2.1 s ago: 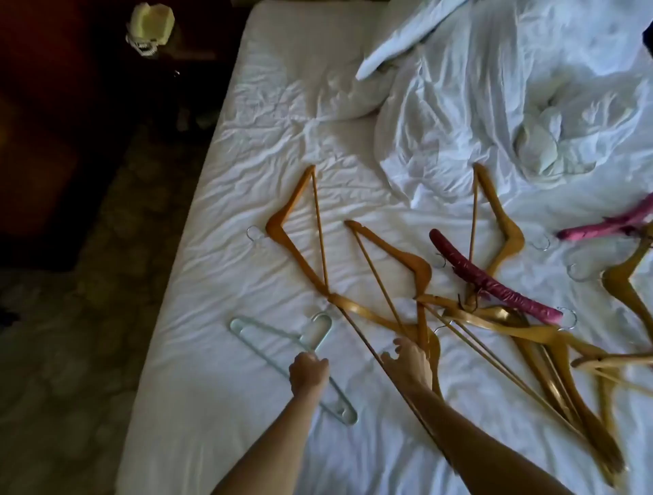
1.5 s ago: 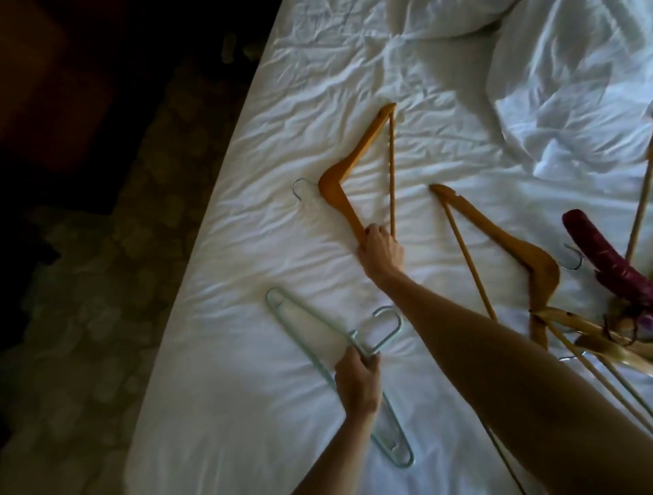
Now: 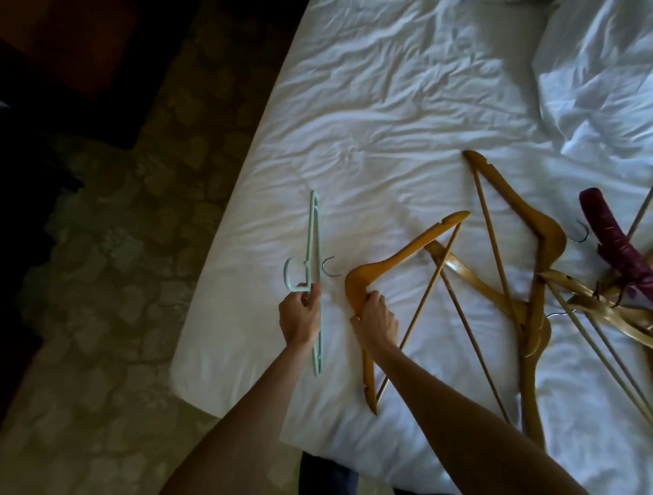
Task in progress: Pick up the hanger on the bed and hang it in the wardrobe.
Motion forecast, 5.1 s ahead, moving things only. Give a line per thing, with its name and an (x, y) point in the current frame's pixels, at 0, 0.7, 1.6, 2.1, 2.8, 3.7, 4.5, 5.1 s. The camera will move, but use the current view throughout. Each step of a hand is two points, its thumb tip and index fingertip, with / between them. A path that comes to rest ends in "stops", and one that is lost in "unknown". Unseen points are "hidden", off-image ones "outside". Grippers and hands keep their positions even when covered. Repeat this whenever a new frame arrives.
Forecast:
mint green plastic hanger: (314, 284) (203, 436) hidden hidden hidden hidden hidden hidden
reddish-brown wooden hanger: (375, 286) (348, 474) hidden hidden hidden hidden hidden hidden
left hand: (317, 286)/(310, 312) (205, 390)/(224, 440) unknown
right hand: (355, 317)/(366, 301) (317, 417)/(324, 438) unknown

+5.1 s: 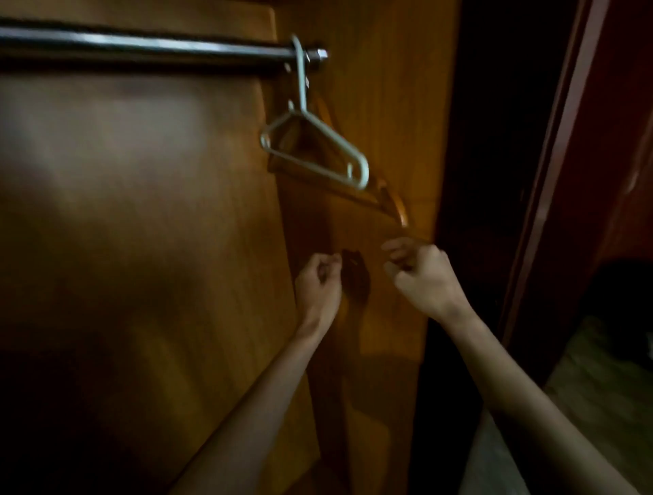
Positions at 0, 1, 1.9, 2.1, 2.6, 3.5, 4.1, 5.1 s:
left hand: (336, 260)/(340, 271) outside outside unknown

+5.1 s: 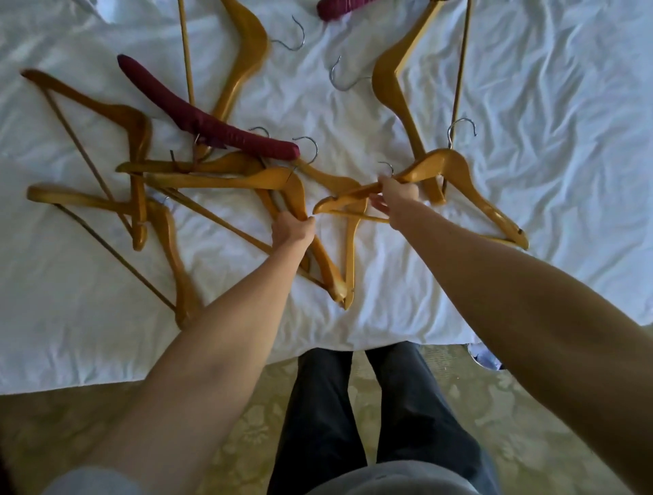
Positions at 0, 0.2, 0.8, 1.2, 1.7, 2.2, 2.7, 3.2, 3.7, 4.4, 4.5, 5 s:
wide-shouldered wooden hanger: (281, 194) (281, 197) (250, 297) (196, 454) outside outside outside outside outside outside outside hidden
notched wooden hanger: (439, 176) (441, 189) (394, 293) (296, 427) outside outside outside outside outside outside outside hidden
left hand: (313, 216)/(301, 222) (312, 218)/(301, 222) (264, 298)/(272, 318) (195, 440)/(221, 465) outside outside outside outside outside outside outside unknown
right hand: (381, 180)/(382, 185) (387, 201)/(383, 209) (366, 293)/(378, 330) (262, 430)/(272, 440) outside outside outside outside outside outside outside unknown

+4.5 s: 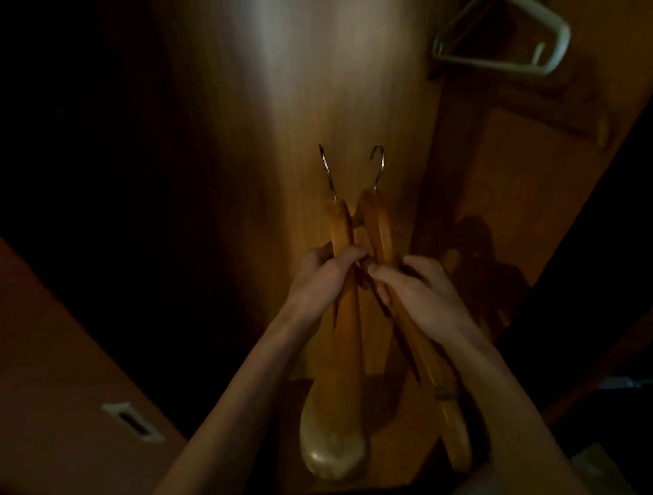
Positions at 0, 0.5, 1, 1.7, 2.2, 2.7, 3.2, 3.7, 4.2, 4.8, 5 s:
wide-shouldered wooden hanger: (345, 296) (390, 105) (428, 40) (454, 65) (452, 74) (469, 76) hidden hidden hidden hidden hidden
notched wooden hanger: (393, 286) (450, 96) (472, 46) (498, 59) (491, 63) (524, 63) hidden hidden hidden hidden hidden
left hand: (366, 245)/(373, 265) (415, 22)/(421, 63) outside outside/(482, 29) (465, 30)/(472, 53) (418, 185)/(422, 195) (365, 431)/(362, 437) outside outside outside outside
right hand: (370, 258)/(384, 293) (425, 39)/(422, 93) outside/(446, 14) (480, 2)/(474, 35) (504, 45)/(481, 52) (438, 217)/(430, 212) (403, 472)/(396, 476) outside outside outside unknown

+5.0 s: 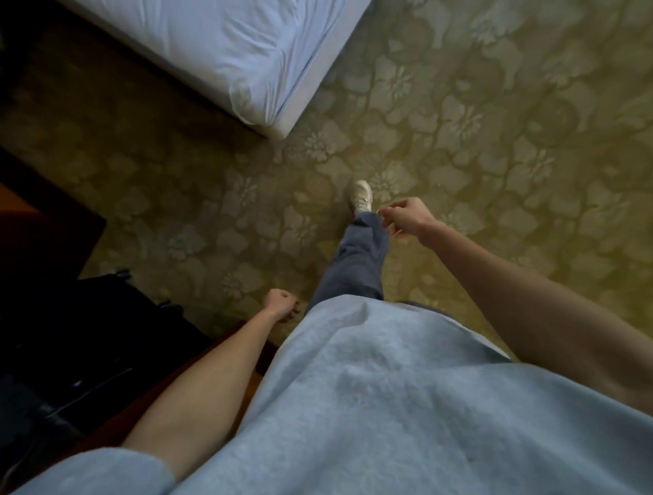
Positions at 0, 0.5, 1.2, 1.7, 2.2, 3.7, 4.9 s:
left hand: (293, 301)/(298, 309) (356, 81)/(361, 87) outside outside outside outside outside
right hand: (384, 213)/(381, 220) (469, 79)/(465, 94) outside outside outside outside outside

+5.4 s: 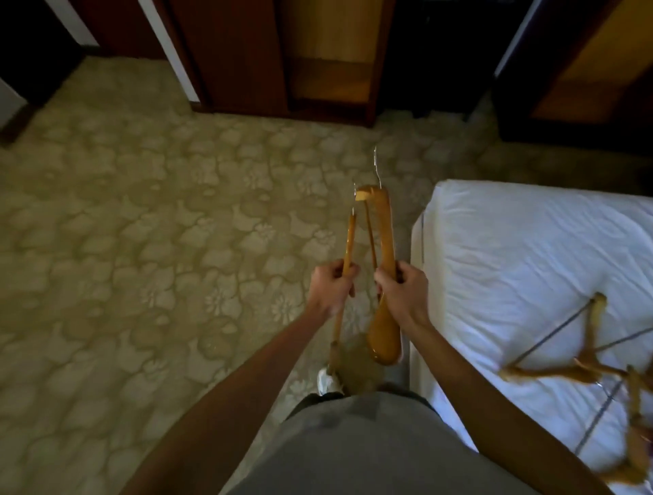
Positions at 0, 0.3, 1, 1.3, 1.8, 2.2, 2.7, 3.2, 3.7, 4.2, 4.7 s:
thin light wooden hanger: (346, 270) (320, 211) (284, 56) (280, 18) outside outside outside outside outside outside outside
glossy wide-shouldered wooden hanger: (385, 257) (353, 189) (303, 25) outside outside outside outside outside outside outside outside
left hand: (355, 269)/(358, 278) (327, 200)/(331, 206) (289, 42)/(292, 49) (284, 1)/(289, 10) outside outside outside outside outside outside outside
right hand: (378, 274)/(379, 283) (349, 200)/(347, 206) (299, 38)/(300, 44) outside/(299, 1) outside outside outside outside outside outside outside

